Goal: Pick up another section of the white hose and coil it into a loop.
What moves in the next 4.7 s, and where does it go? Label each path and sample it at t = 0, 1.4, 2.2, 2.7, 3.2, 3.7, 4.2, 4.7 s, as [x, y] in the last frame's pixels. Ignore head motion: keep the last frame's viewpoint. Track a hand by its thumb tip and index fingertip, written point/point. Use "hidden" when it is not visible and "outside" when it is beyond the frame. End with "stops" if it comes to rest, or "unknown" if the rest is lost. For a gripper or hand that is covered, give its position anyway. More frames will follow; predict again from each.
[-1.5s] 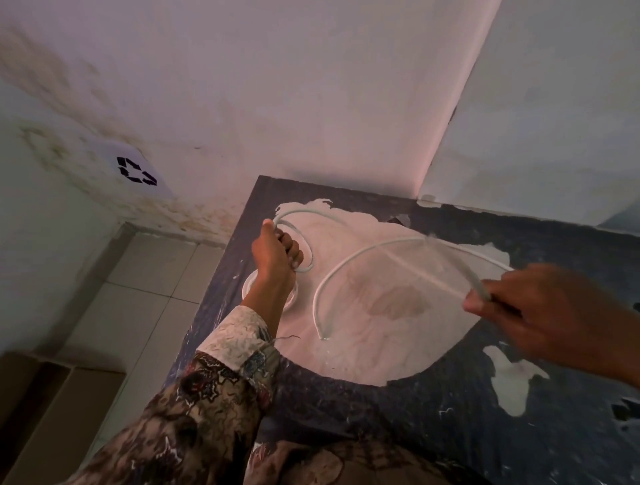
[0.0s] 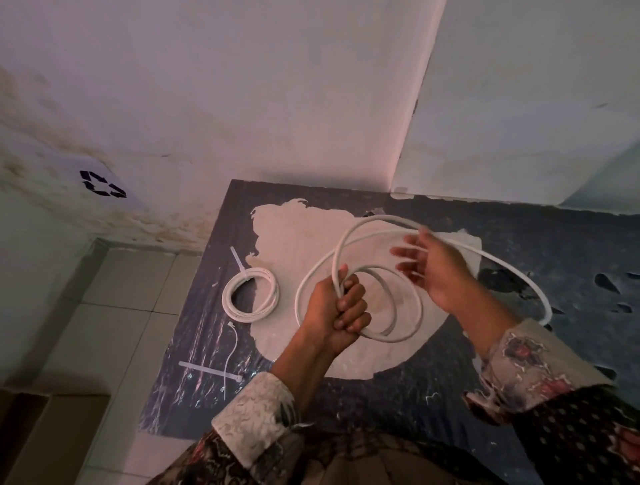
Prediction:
white hose section: [378, 285] [375, 313] [374, 319] [383, 296] [319, 258] [355, 284] [357, 290] [357, 315]
left hand: [350, 272]/[350, 290] [349, 272]/[350, 300] [352, 281]/[357, 296] [347, 256]/[360, 281] [277, 243]/[282, 261] [332, 249]/[339, 274] [341, 256]/[361, 299] [342, 267]/[340, 296]
right hand: [418, 234]/[400, 244] [407, 267]/[401, 276] [369, 273]/[378, 272] [385, 233]/[390, 244] [413, 305]/[410, 288] [354, 345]/[354, 344] [349, 252]/[339, 271] [357, 263]/[363, 286]

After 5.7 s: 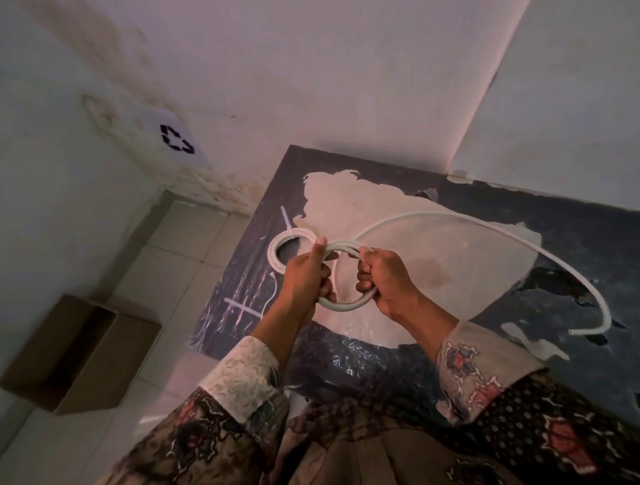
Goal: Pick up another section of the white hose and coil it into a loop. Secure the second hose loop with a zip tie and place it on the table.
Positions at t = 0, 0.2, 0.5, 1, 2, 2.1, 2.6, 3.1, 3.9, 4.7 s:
white hose section: [344, 276] [307, 299] [256, 315] [250, 294] [279, 283] [300, 280] [342, 287] [352, 289] [352, 290] [358, 293]
white zip tie: [268, 298] [268, 298] [268, 298] [268, 298] [315, 299] [326, 301] [356, 291] [348, 250] [353, 255] [358, 254]
left hand: [321, 239]/[339, 262] [283, 275]/[296, 290] [233, 293]/[246, 304] [226, 278]/[232, 287] [257, 264]/[263, 274] [283, 255]/[287, 270] [329, 256]/[333, 271] [338, 256]/[356, 256] [342, 259]/[360, 257] [347, 259]/[364, 257]
right hand: [363, 250]/[355, 259] [322, 272]/[314, 281] [268, 298]/[261, 307] [271, 266]/[266, 269] [307, 286]/[301, 300] [315, 291]/[309, 302] [338, 253]/[329, 268] [364, 249]/[350, 248] [363, 291]/[346, 269] [356, 261]/[351, 267]

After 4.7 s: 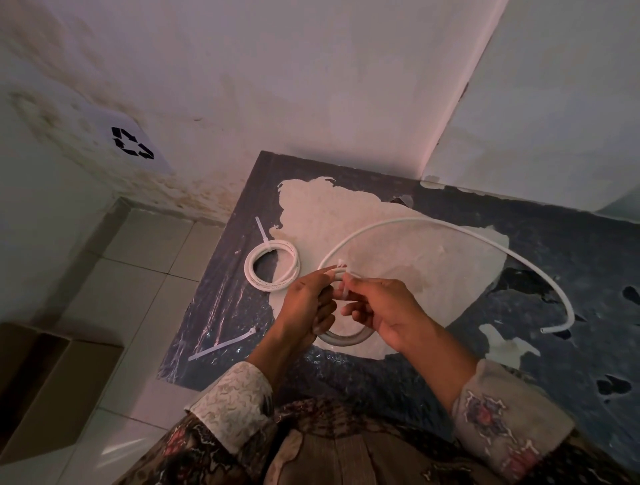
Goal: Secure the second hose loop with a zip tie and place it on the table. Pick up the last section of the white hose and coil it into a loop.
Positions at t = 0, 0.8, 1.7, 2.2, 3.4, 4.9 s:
white hose section: [345, 310] [348, 314] [353, 310] [353, 306] [325, 299] [375, 288]
white hose section: [447, 224] [447, 224] [447, 224] [447, 224] [447, 224] [533, 265]
white zip tie: [343, 270] [347, 271] [355, 265] [352, 273] [314, 256] [372, 240]
left hand: [332, 276]/[349, 273] [344, 274]/[361, 271] [347, 277]/[363, 273] [351, 258]/[350, 282] [312, 266]/[318, 288] [386, 284]/[397, 290]
right hand: [342, 278]/[337, 285] [347, 270]/[342, 279] [356, 244]/[350, 247] [350, 254]/[343, 256] [334, 245]/[335, 261] [409, 251]/[404, 266]

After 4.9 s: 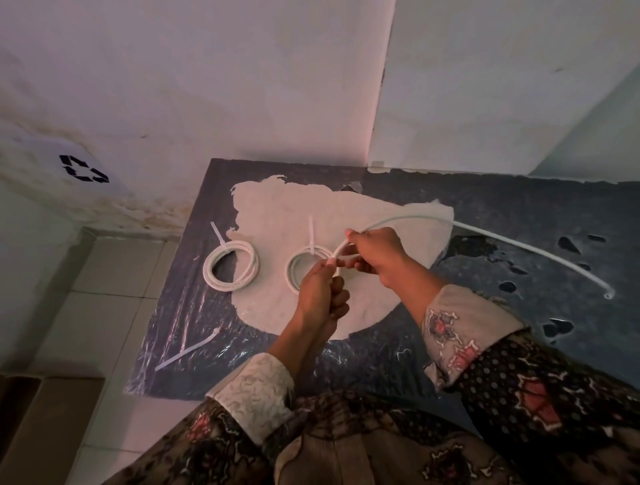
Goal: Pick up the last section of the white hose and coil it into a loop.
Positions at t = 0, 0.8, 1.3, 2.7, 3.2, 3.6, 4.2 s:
white hose section: [460, 225] [381, 224] [476, 298] [399, 206] [336, 251] [327, 244] [318, 239]
left hand: [331, 263]/[342, 268] [314, 222]/[310, 251] [323, 244]/[322, 250] [347, 264]/[352, 262] [335, 231]/[331, 248] [306, 211]/[309, 244] [294, 210]/[295, 235]
right hand: [349, 230]/[348, 244] [391, 231]/[386, 222] [403, 284]/[402, 281] [337, 298]/[344, 282] [318, 243]/[327, 235] [336, 189]/[351, 199] [355, 222]/[359, 204]

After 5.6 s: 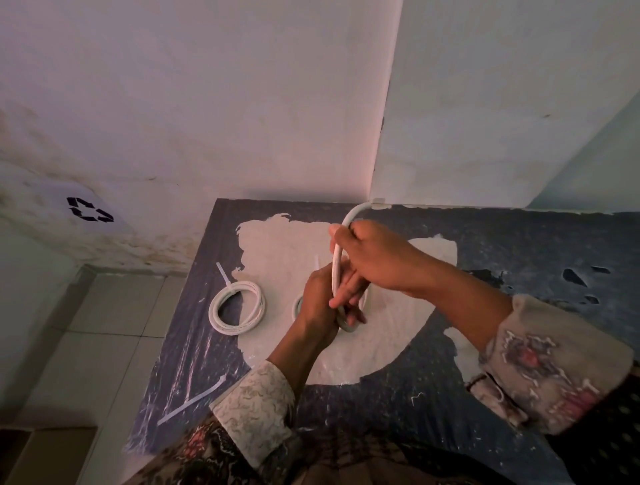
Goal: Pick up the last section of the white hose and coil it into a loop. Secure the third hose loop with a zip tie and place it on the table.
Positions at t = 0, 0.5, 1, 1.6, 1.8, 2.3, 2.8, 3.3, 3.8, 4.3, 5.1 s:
white hose section: [345, 280] [336, 284] [324, 290] [335, 297] [334, 299] [340, 298] [344, 309] [343, 307] [334, 309] [283, 350] [159, 420]
white zip tie: [192, 402] [192, 402] [192, 402] [192, 402] [192, 402] [192, 402] [192, 402] [192, 402] [192, 402] [192, 402] [179, 406]
left hand: [341, 264]/[363, 287] [298, 244]/[321, 288] [303, 255]/[308, 285] [317, 258]/[317, 290] [314, 262]/[311, 295] [317, 262]/[315, 291] [320, 270]/[324, 300] [318, 265]/[324, 296] [310, 279]/[330, 300] [258, 326]/[261, 349] [118, 418]/[134, 431]
right hand: [329, 225]/[334, 259] [343, 205]/[367, 211] [358, 263]/[363, 272] [348, 294]/[354, 290] [353, 302]/[351, 289] [362, 280]/[359, 221] [354, 301]/[355, 293] [354, 293]/[347, 294] [347, 277]/[336, 291] [299, 324]/[287, 334] [212, 388]/[222, 402]

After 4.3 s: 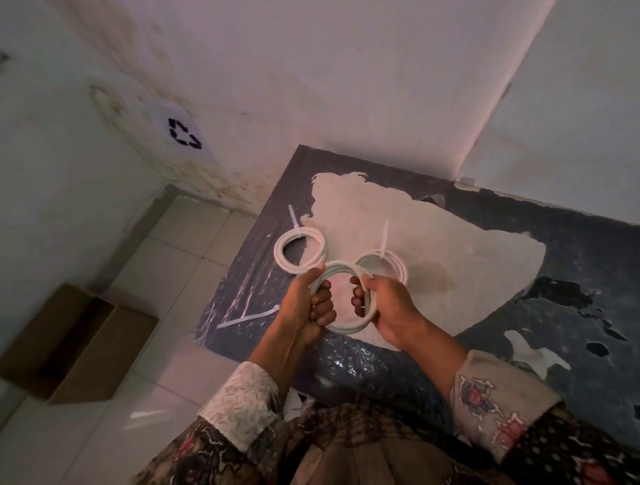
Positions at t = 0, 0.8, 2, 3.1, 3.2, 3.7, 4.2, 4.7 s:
white hose section: [343, 297] [225, 322] [421, 311] [467, 327] [471, 331] [476, 335] stops
white zip tie: [249, 317] [240, 317] [424, 322] [472, 300] [486, 300] [484, 297] [484, 301] [485, 303]
left hand: [325, 268]/[325, 289] [194, 309]/[206, 323] [416, 273]/[413, 298] [457, 285]/[472, 301] [460, 291]/[475, 306] [467, 292]/[474, 310] [462, 294]/[473, 321] [466, 292]/[474, 318]
right hand: [362, 278]/[349, 284] [267, 312]/[273, 326] [419, 289]/[410, 292] [468, 316]/[466, 301] [480, 305]/[470, 299] [485, 302]/[478, 308] [478, 307]/[475, 309] [477, 306]/[473, 308]

